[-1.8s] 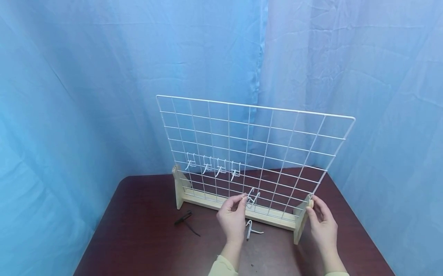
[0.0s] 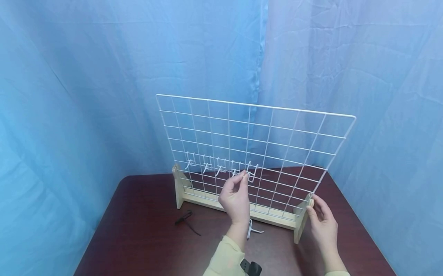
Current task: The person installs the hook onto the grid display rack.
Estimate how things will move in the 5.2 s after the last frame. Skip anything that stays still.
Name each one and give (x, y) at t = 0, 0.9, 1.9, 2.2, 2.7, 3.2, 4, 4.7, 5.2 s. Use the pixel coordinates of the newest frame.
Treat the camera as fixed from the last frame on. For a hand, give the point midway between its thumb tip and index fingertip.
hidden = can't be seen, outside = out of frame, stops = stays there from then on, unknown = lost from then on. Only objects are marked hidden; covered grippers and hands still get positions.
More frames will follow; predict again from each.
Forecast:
left hand: (249, 173) (252, 173) (253, 180) (253, 182) (253, 190) (251, 200) (250, 222) (254, 229) (251, 230)

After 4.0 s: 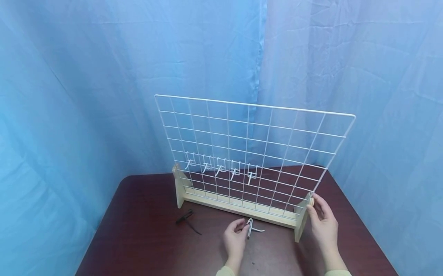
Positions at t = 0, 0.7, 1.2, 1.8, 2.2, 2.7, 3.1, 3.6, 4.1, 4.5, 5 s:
white wire hook: (252, 228) (251, 228) (253, 230) (246, 231) (240, 231) stops
left hand: (250, 221) (255, 228) (251, 229) (244, 228) (235, 222) (236, 225) (238, 230) (242, 234) (245, 236) stops

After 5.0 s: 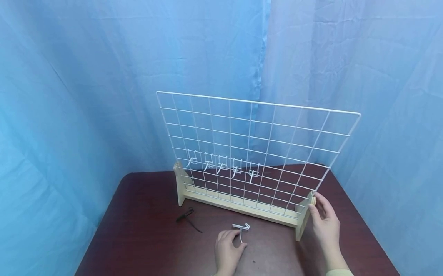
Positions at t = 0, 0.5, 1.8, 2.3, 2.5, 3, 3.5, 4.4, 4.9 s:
white wire hook: (241, 230) (242, 230) (247, 235) (245, 234) (245, 234) (247, 234) stops

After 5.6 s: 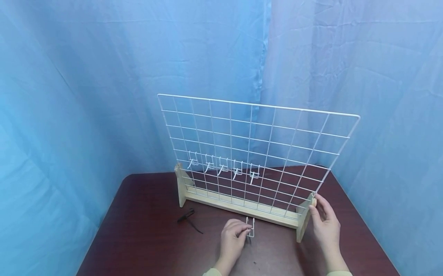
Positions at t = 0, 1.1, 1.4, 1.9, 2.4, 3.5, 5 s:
white wire hook: (250, 228) (261, 208) (266, 202) (271, 191) (272, 181) stops
left hand: (254, 225) (265, 206) (268, 200) (272, 190) (274, 179) (275, 175) (277, 181)

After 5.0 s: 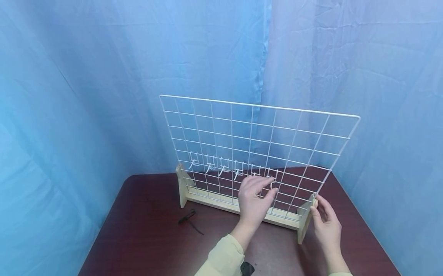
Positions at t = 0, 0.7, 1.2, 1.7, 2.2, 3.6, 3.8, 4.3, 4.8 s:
left hand: (278, 182) (267, 185) (256, 192) (246, 199) (236, 209) (204, 219) (201, 220) (198, 222) (199, 224)

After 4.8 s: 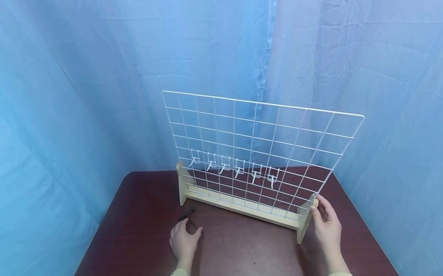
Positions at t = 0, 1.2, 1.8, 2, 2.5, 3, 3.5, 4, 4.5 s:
black wire hook: (188, 218) (188, 211) (193, 213) (195, 214) (198, 216) (198, 216) (198, 215) (196, 198) (191, 189)
left hand: (198, 223) (196, 223) (194, 225) (193, 225) (191, 221) (193, 217) (194, 212) (188, 201) (185, 193)

